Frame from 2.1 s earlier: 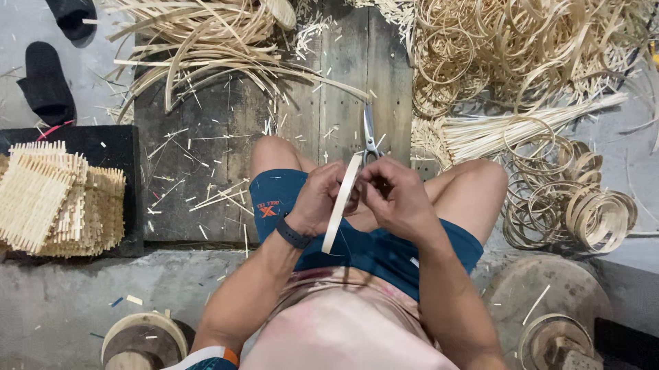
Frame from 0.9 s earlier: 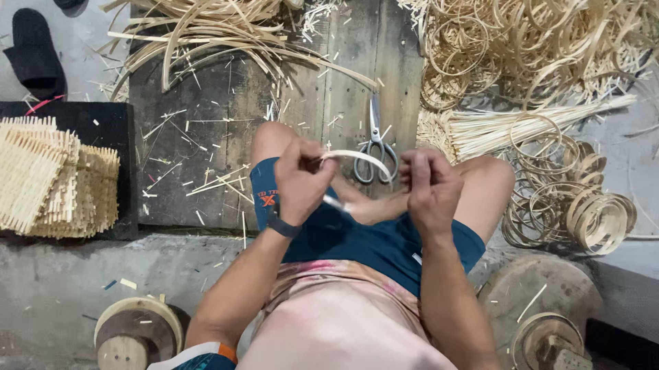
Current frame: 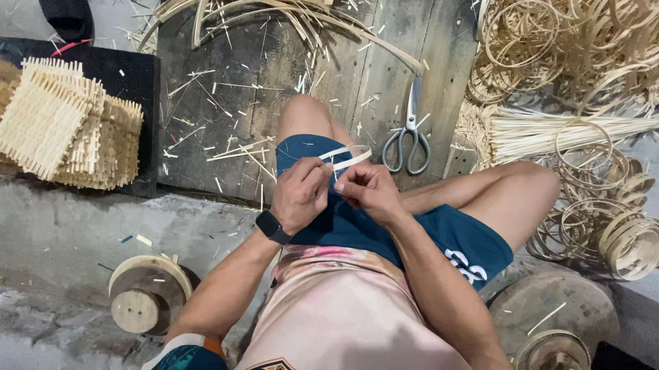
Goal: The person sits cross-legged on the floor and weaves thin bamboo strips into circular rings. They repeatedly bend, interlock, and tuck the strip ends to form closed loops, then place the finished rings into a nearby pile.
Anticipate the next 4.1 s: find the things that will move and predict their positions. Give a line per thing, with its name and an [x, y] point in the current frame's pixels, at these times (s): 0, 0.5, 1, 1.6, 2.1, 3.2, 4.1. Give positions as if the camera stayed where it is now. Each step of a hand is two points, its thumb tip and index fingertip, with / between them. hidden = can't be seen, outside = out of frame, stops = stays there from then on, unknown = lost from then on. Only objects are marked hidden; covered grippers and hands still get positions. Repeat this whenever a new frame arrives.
thin bamboo strip ring: [342, 160] [339, 162] [336, 155] [331, 143] [348, 163] [369, 166] [354, 149]
left hand: [329, 175]/[328, 171] [332, 178]/[331, 168] [333, 175]/[327, 156] [340, 177]/[330, 156] [350, 181]/[342, 160] [355, 185]/[361, 174] [354, 183]/[354, 168]
right hand: [337, 186]/[343, 191] [340, 182]/[341, 190] [345, 184]/[347, 190] [357, 184]/[366, 161] [360, 177]/[361, 177] [364, 187]/[361, 191] [369, 181]/[370, 179]

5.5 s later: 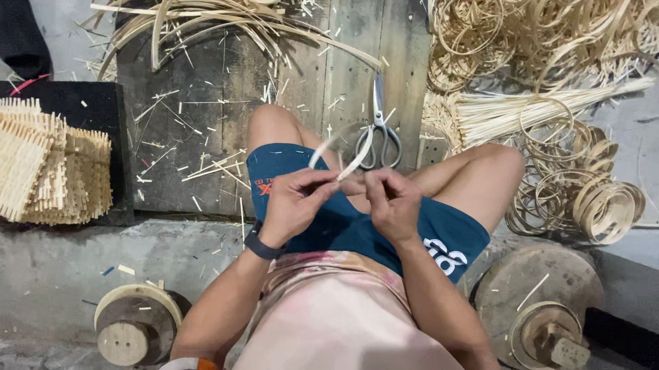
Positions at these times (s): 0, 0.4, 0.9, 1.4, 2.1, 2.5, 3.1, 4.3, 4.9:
thin bamboo strip ring: [342, 153] [368, 173] [334, 136] [287, 132] [356, 204] [355, 175] [353, 153] [354, 151] [360, 141]
left hand: [335, 184]/[340, 174] [341, 193]/[347, 189] [338, 183]/[339, 171] [297, 168]/[295, 161] [340, 128]/[343, 172] [333, 126]/[349, 148] [318, 123]/[312, 144] [307, 133]/[322, 152] [308, 141]/[326, 147]
right hand: [362, 174]/[358, 172] [350, 170]/[351, 166] [347, 185]/[349, 175] [399, 165]/[401, 146] [345, 179]/[347, 168] [369, 144]/[369, 137] [403, 142]/[378, 152] [405, 126]/[391, 148] [415, 127]/[398, 139]

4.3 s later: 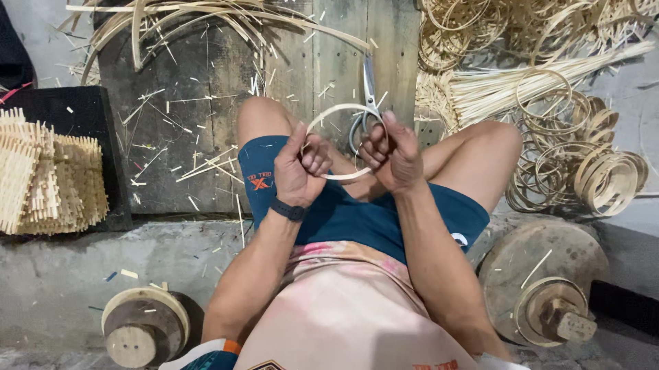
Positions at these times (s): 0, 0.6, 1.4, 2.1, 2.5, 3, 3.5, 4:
thin bamboo strip ring: [344, 142] [350, 132] [354, 180] [361, 168] [360, 185] [354, 193] [349, 185] hidden
left hand: [296, 127]/[312, 145] [297, 135]/[316, 140] [333, 137]/[333, 161] [315, 143]/[337, 158] [331, 154]/[345, 151] [330, 157]/[329, 177] [323, 152]/[326, 169] [297, 152]/[304, 152]
right hand: [394, 114]/[381, 137] [403, 113]/[387, 127] [370, 131]/[369, 153] [387, 125]/[394, 150] [350, 166]/[351, 149] [350, 163]/[359, 160] [362, 161]/[364, 149] [435, 121]/[428, 121]

